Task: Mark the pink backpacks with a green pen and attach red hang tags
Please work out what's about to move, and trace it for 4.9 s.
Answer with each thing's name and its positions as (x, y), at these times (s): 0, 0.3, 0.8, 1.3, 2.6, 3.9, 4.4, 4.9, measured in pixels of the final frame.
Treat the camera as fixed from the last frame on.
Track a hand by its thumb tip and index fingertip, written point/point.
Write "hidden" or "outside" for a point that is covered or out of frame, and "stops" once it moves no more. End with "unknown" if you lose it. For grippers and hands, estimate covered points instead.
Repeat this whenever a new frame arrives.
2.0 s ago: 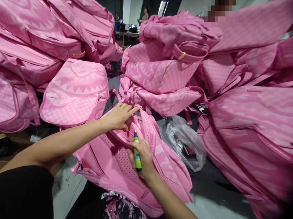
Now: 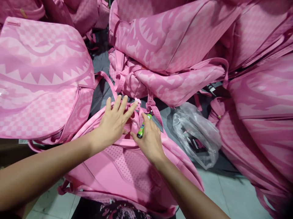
green pen: (143, 128) (147, 132) (140, 137) (137, 145) (135, 144) (137, 148) (141, 147) (127, 139)
pink backpack: (133, 161) (132, 159) (129, 160) (124, 159) (119, 159) (127, 169) (138, 169) (135, 164)
left hand: (126, 128)/(135, 102) (128, 125)/(135, 101) (126, 121)/(132, 102) (126, 121)/(131, 103) (123, 117)/(131, 103) (106, 126)/(125, 98) (107, 122)/(116, 96) (105, 118)/(116, 96)
right hand: (134, 130)/(141, 112) (138, 133)/(147, 117) (135, 139)/(132, 139) (137, 143)/(129, 142) (133, 142)/(126, 141) (137, 148)/(130, 146) (139, 146)/(132, 140) (123, 138)/(118, 131)

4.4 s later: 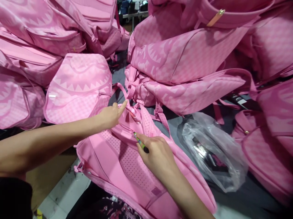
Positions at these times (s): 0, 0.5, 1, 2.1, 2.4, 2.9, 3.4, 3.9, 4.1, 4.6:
green pen: (141, 144) (130, 136) (127, 131) (127, 131) (124, 127) (125, 129) (122, 130) (186, 152) (211, 164) (260, 189)
pink backpack: (137, 163) (134, 157) (130, 152) (134, 155) (132, 154) (132, 154) (131, 154) (121, 148) (122, 151) (136, 161)
left hand: (117, 121)/(125, 102) (115, 117)/(126, 102) (114, 115)/(126, 102) (116, 118)/(127, 101) (114, 117)/(126, 102) (115, 116)/(126, 102) (115, 115)/(125, 102) (116, 114)/(124, 102) (116, 113)/(124, 102) (114, 112)/(125, 103)
right hand: (140, 143)/(134, 137) (127, 134)/(124, 129) (123, 130)/(121, 124) (125, 131)/(122, 124) (122, 128)/(120, 122) (122, 128)/(119, 122) (122, 129)/(119, 123) (178, 144)/(169, 136) (223, 161)/(218, 157) (224, 163)/(211, 162)

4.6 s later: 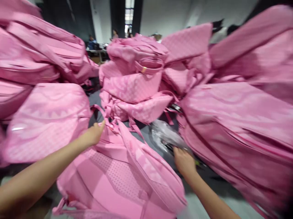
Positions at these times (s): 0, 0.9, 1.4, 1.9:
green pen: (196, 162) (124, 154) (118, 136) (128, 140)
pink backpack: (121, 173) (101, 184) (106, 178) (105, 174)
dark red hang tag: (173, 148) (109, 145) (107, 138) hidden
left hand: (95, 132)/(104, 122) (105, 145)/(111, 145) (95, 146)/(88, 131) (92, 149)/(85, 133)
right hand: (178, 152)/(172, 154) (116, 146)/(111, 141) (115, 137)/(113, 137) (112, 147)/(110, 149)

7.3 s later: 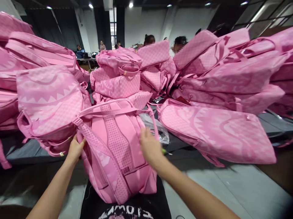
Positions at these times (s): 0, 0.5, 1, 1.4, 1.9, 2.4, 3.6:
green pen: (163, 151) (164, 138) (145, 121) (157, 124) (157, 130) (154, 127) (148, 127)
pink backpack: (118, 149) (121, 149) (121, 133) (125, 135) (125, 131) (122, 132) (117, 134)
left hand: (88, 136)/(83, 132) (126, 116)/(127, 114) (152, 173)/(151, 174) (138, 125)/(134, 122) (132, 118)/(125, 113) (135, 129)/(132, 128) (133, 127)/(132, 128)
right hand: (144, 143)/(140, 135) (156, 131)/(152, 130) (148, 123)/(143, 117) (153, 125)/(154, 121) (154, 128)/(153, 127) (145, 123)/(144, 127) (139, 125)/(139, 126)

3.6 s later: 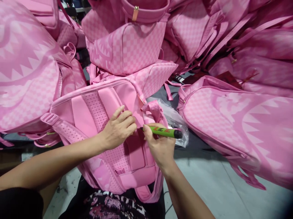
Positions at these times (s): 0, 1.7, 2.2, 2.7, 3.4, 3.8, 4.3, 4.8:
green pen: (161, 131) hidden (115, 143) (127, 144) (126, 120) (127, 122) (128, 121) (130, 132)
pink backpack: (108, 137) (109, 144) (103, 147) (112, 148) (118, 158) (118, 154) (119, 151) (116, 151)
left hand: (135, 127)/(132, 128) (114, 138)/(113, 128) (99, 119)/(101, 95) (112, 124)/(116, 99) (113, 121)/(116, 98) (112, 125)/(117, 100) (115, 120)/(118, 100) (116, 120)/(119, 99)

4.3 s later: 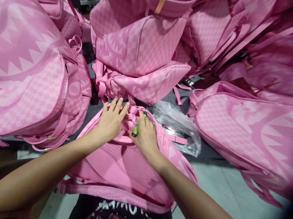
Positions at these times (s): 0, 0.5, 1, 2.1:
green pen: (137, 127) (145, 142) (137, 140) (132, 138)
pink backpack: (128, 161) (127, 163) (120, 162) (118, 162)
right hand: (132, 131)/(140, 111) (136, 140)/(140, 125) (131, 138)/(127, 135) (128, 137)/(126, 135)

